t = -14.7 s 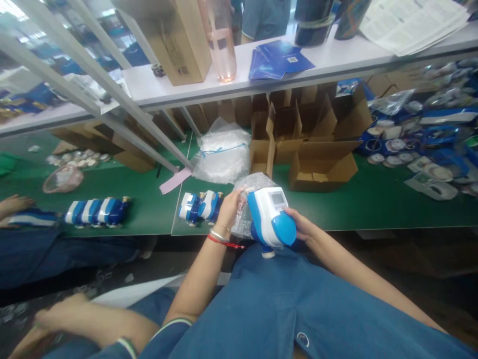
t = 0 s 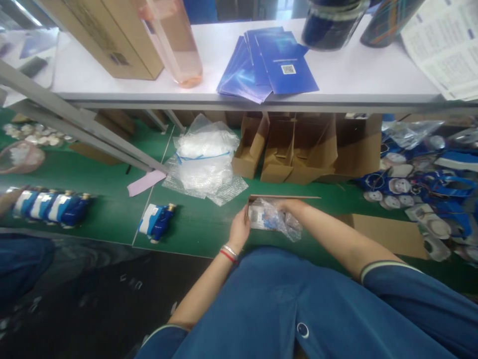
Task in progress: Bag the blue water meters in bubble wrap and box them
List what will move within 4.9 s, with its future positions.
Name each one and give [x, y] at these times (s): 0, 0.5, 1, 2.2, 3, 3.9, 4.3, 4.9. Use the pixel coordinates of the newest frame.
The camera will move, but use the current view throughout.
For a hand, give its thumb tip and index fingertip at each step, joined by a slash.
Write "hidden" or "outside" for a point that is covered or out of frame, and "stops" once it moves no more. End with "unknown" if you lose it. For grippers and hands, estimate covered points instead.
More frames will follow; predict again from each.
bubble wrap bag: hidden [279, 217] hidden [269, 219] [272, 215] [273, 220] hidden hidden
small cardboard box: [275, 210] [280, 219] [288, 214] [277, 234] [291, 233] [287, 230] stops
left hand: [248, 219]/[247, 206] [283, 222]/[281, 205] unknown

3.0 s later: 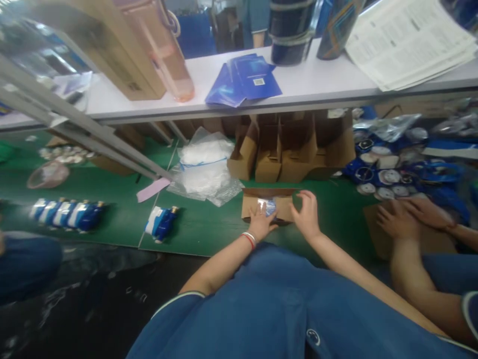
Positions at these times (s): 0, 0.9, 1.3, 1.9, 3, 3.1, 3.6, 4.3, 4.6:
blue and white water meter: [161, 222] [161, 222] [161, 222] [161, 222] [161, 222] [161, 222] [175, 222] [194, 222] [195, 221]
small cardboard box: [267, 205] [266, 205] [266, 206] [267, 206] [271, 200] [274, 203] [261, 227] stops
left hand: [278, 225]/[278, 209] [277, 225]/[278, 210] [276, 225]/[274, 214] [253, 229]/[261, 219] [253, 215]/[252, 200] [260, 215]/[253, 200] unknown
right hand: [289, 203]/[290, 193] [272, 207]/[264, 189] [272, 216]/[264, 199] [271, 219]/[263, 208] [269, 220]/[264, 206] [280, 224]/[274, 211] unknown

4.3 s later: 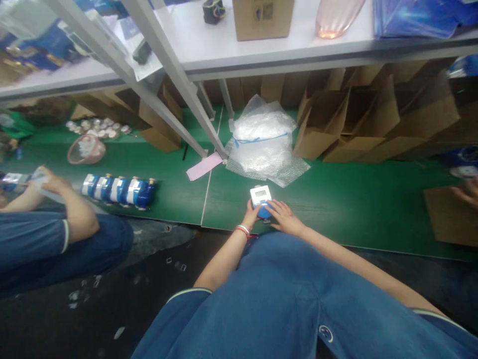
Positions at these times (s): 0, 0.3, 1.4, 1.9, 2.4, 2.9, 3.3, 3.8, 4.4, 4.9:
blue and white water meter: [261, 201] [263, 200] [293, 201] [292, 197] [291, 192] [293, 195] [292, 195] [307, 193] [287, 219] [313, 216]
bubble wrap bag: hidden hidden hidden [258, 162] [256, 162] [260, 168] [261, 169] [264, 169] [286, 192] [303, 198]
left hand: [261, 205]/[254, 198] [256, 200]/[257, 197] [278, 183]/[273, 177] [246, 164]/[247, 165] [245, 167]/[247, 168] [254, 187]/[256, 182] [256, 184]/[257, 186] [271, 184]/[269, 185] [272, 198]/[275, 194] [310, 230]/[320, 222]
right hand: [276, 222]/[269, 207] [269, 211]/[264, 205] [297, 198]/[294, 197] unknown

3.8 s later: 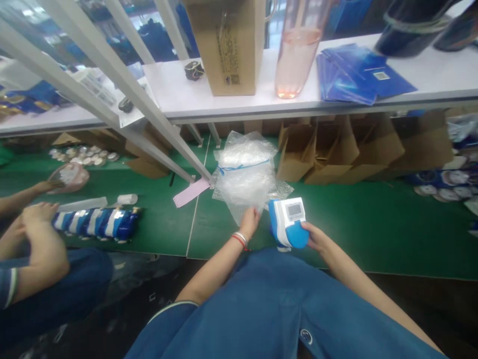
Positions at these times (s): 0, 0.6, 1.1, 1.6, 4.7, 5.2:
blue and white water meter: [288, 222] [268, 255] [293, 250] [351, 238] hidden hidden
bubble wrap bag: [247, 197] [266, 225] [282, 231] [354, 225] hidden hidden
small cardboard box: [297, 152] [297, 152] [297, 152] [297, 152] [300, 215] [287, 207]
left hand: [255, 212]/[253, 213] [253, 233]/[257, 226] [290, 268]/[299, 257] [347, 262]/[361, 255] [304, 218]/[301, 214] [278, 212]/[267, 206]
right hand: [297, 222]/[286, 220] [272, 278]/[279, 245] [298, 254]/[288, 249] [355, 243]/[340, 237] unknown

